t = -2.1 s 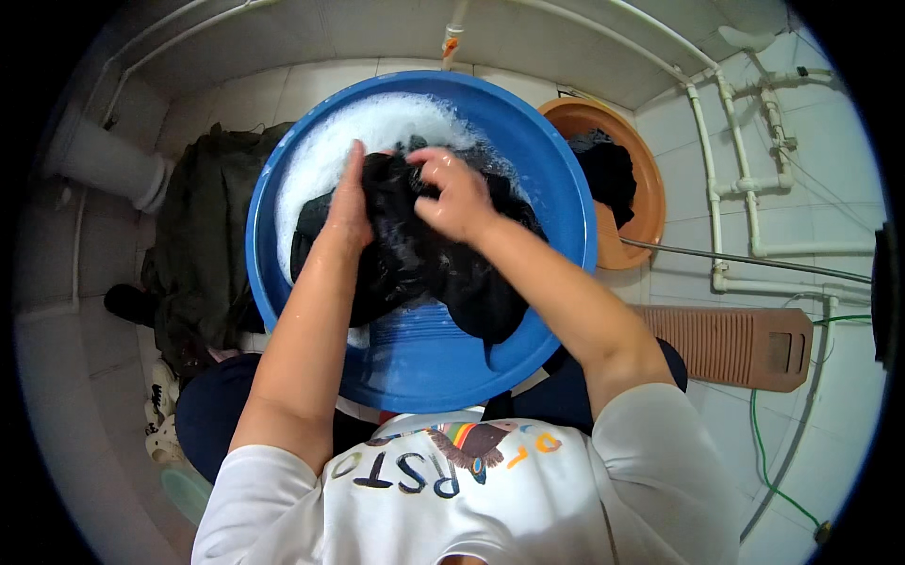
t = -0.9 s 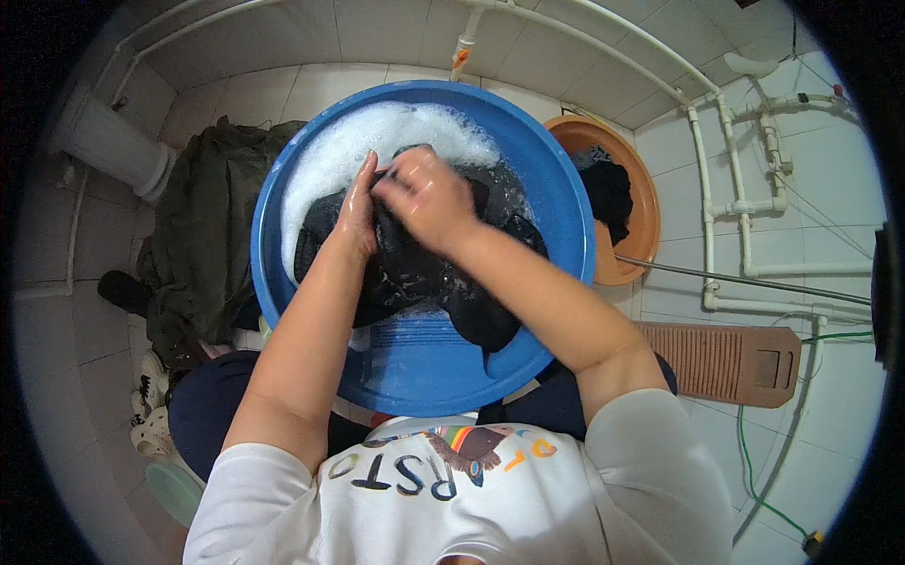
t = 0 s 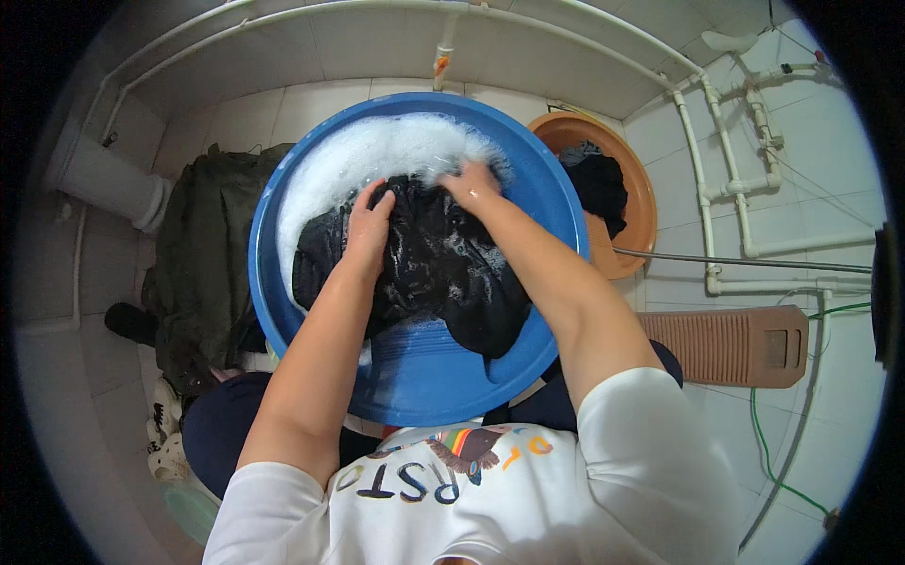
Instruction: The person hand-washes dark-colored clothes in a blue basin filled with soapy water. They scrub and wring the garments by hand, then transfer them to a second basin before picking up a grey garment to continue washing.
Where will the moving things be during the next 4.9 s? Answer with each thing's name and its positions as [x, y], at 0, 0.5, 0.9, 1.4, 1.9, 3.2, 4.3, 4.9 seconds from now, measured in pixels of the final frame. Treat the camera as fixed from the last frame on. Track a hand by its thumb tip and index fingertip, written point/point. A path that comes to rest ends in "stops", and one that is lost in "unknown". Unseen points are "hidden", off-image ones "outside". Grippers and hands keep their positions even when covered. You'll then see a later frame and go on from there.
black garment: [421, 257] [428, 269] [429, 257] [425, 260] [424, 274] [414, 274] [428, 287] [454, 253]
left hand: [395, 189]/[388, 181] [396, 200]/[405, 204] [407, 179]/[416, 185] [402, 191]/[383, 180] [406, 190]/[408, 192] [329, 258]/[311, 266] [398, 267]/[389, 241] [336, 182]/[358, 155]
right hand: [434, 176]/[453, 166] [421, 173]/[433, 184] [452, 152]/[459, 161] [444, 171]/[456, 158] [415, 171]/[427, 175] [547, 203]/[558, 208] [497, 228]/[506, 223] [575, 196]/[565, 173]

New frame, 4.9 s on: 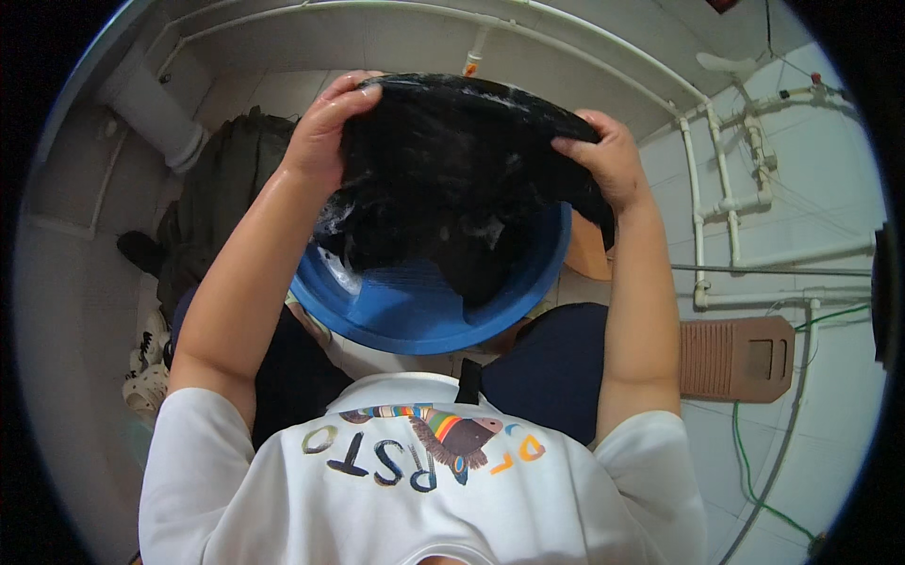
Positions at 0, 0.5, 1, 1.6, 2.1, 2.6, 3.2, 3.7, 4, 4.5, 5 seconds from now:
black garment: [450, 169] [450, 205] [431, 227] [440, 230] [449, 224] [449, 205] [463, 225] [469, 216] [434, 236] [432, 246] [440, 224]
left hand: [376, 93]/[394, 85] [386, 161]/[416, 169] [413, 172]/[423, 187] [403, 213]/[375, 228] [426, 267]/[441, 226] [382, 157]/[377, 150] [390, 172]/[409, 186] [394, 171]/[404, 183] [391, 149]/[377, 183] [398, 259]/[397, 205] [378, 144]/[400, 147]
right hand: [551, 144]/[547, 133] [369, 264]/[379, 246] [446, 160]/[446, 179] [472, 196]/[469, 190] [496, 205]/[480, 197] [569, 135]/[566, 132] [369, 255]/[380, 237] [405, 211]/[416, 220] [465, 183]/[478, 201] [484, 213]/[491, 205] [494, 191]/[494, 173]

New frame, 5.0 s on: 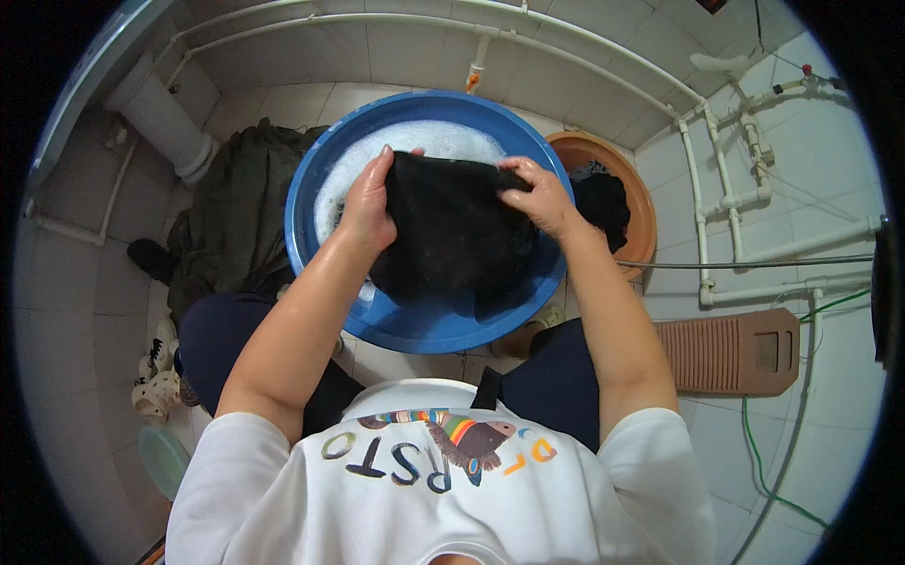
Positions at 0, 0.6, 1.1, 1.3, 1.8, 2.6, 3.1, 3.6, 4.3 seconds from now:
black garment: [450, 226] [424, 257] [427, 261] [452, 249] [452, 249] [440, 223] [434, 227] [427, 233] [415, 203]
left hand: [390, 151]/[410, 154] [427, 186]/[442, 192] [420, 185]/[430, 196] [468, 177]/[477, 186] [423, 230]/[411, 199] [335, 92]/[336, 81] [373, 191]/[360, 188] [383, 199]/[376, 203] [297, 140]/[285, 119]
right hand: [501, 194]/[499, 178] [419, 214]/[427, 222] [423, 212]/[430, 222] [485, 165]/[500, 166] [488, 225]/[482, 200] [533, 125]/[543, 124] [510, 214]/[514, 201] [466, 189]/[472, 168] [540, 133]/[548, 113]

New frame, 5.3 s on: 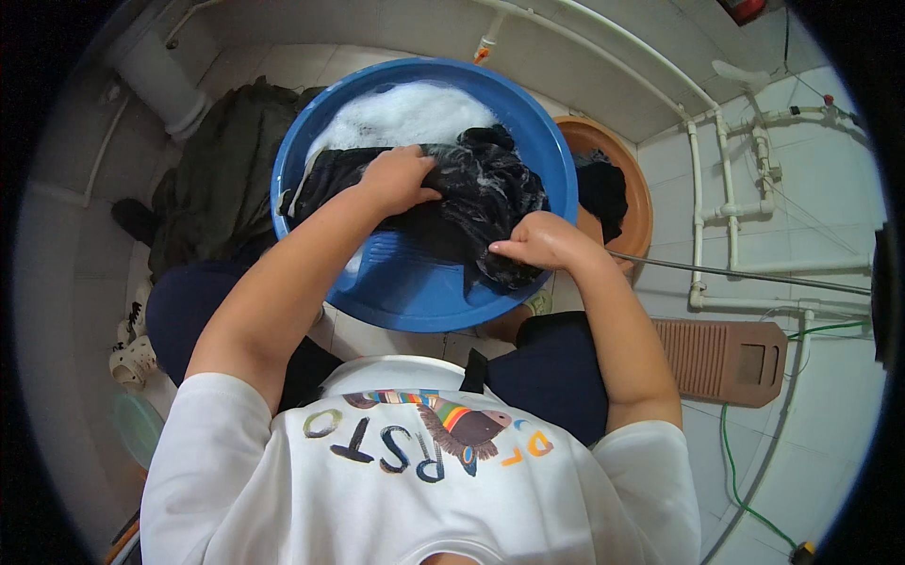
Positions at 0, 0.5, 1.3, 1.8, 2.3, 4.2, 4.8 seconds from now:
black garment: [441, 198] [434, 190] [443, 182] [411, 167] [437, 203] [423, 184] [422, 200]
left hand: [431, 186]/[426, 168] [404, 126]/[410, 125] [329, 92]/[376, 100] [392, 141]/[422, 147] [424, 150]/[439, 157] [342, 92]/[365, 82] [400, 129]/[408, 137]
right hand: [499, 255]/[531, 258] [501, 176]/[500, 172] [555, 172]/[537, 152] [390, 202]/[418, 192] [460, 153]/[467, 166] [464, 185]/[466, 163] [450, 151]/[460, 138]

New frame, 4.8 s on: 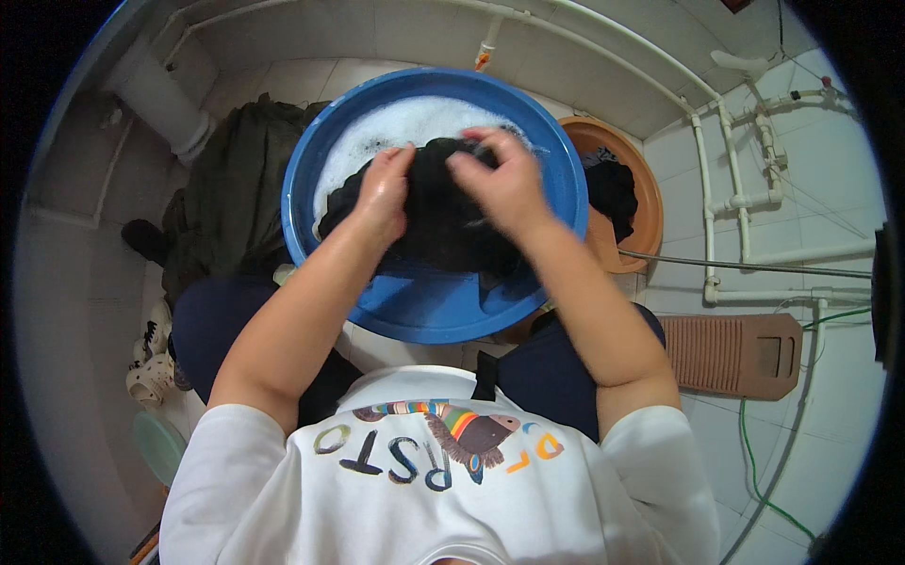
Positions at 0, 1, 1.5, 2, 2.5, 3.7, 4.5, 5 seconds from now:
black garment: [431, 212] [428, 210] [433, 210] [429, 216] [432, 207] [433, 214] [431, 212] [416, 181]
left hand: [405, 142]/[413, 149] [413, 119]/[396, 143] [427, 234]/[415, 211] [417, 193]/[406, 175] [401, 175]/[413, 154] [417, 145]/[429, 162] [435, 166]/[430, 165] [413, 153]/[434, 160]
right hand: [456, 162]/[466, 148] [499, 151]/[490, 159] [508, 202]/[509, 196] [473, 221]/[475, 177] [488, 189]/[496, 166] [480, 137]/[487, 144] [475, 151]/[488, 142] [404, 204]/[409, 185]

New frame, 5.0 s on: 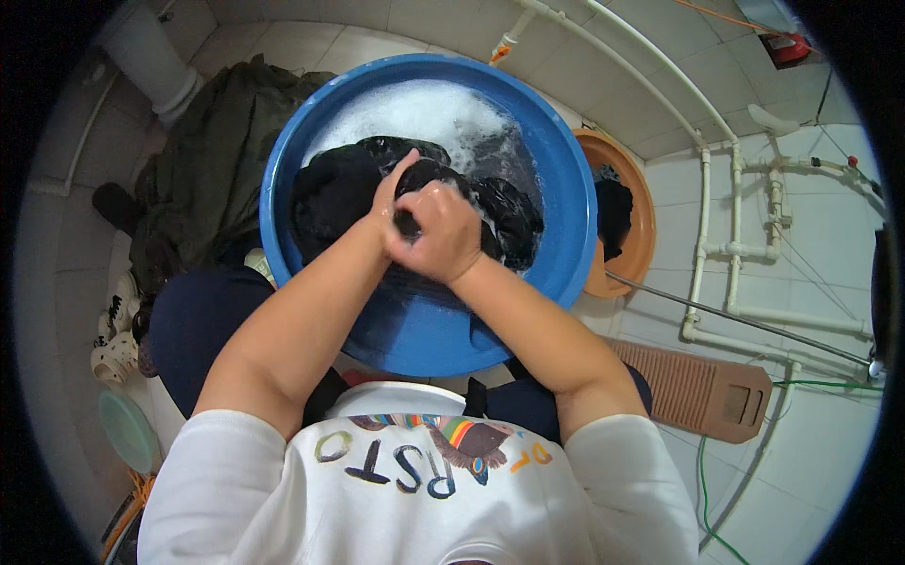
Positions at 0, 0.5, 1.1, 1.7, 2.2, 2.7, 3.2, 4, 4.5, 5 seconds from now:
black garment: [417, 191] [431, 215] [429, 217] [428, 217] [429, 213] [435, 220] [427, 225] [428, 222] [414, 195] [416, 199]
left hand: [416, 155]/[438, 166] [421, 149]/[442, 171] [435, 171]/[440, 164] [421, 157]/[441, 168] [421, 155]/[440, 166] [440, 180]/[434, 158] [416, 158]/[436, 163] [443, 177]/[439, 161] [408, 148]/[434, 154] [415, 159]/[433, 168]
right hand: [402, 220]/[411, 199] [449, 150]/[459, 149] [476, 156]/[485, 151] [432, 163]/[446, 176] [486, 138]/[502, 143] [467, 168]/[477, 147] [433, 165]/[446, 164] [485, 187]/[506, 181] [399, 232]/[420, 197] [421, 188]/[461, 162]

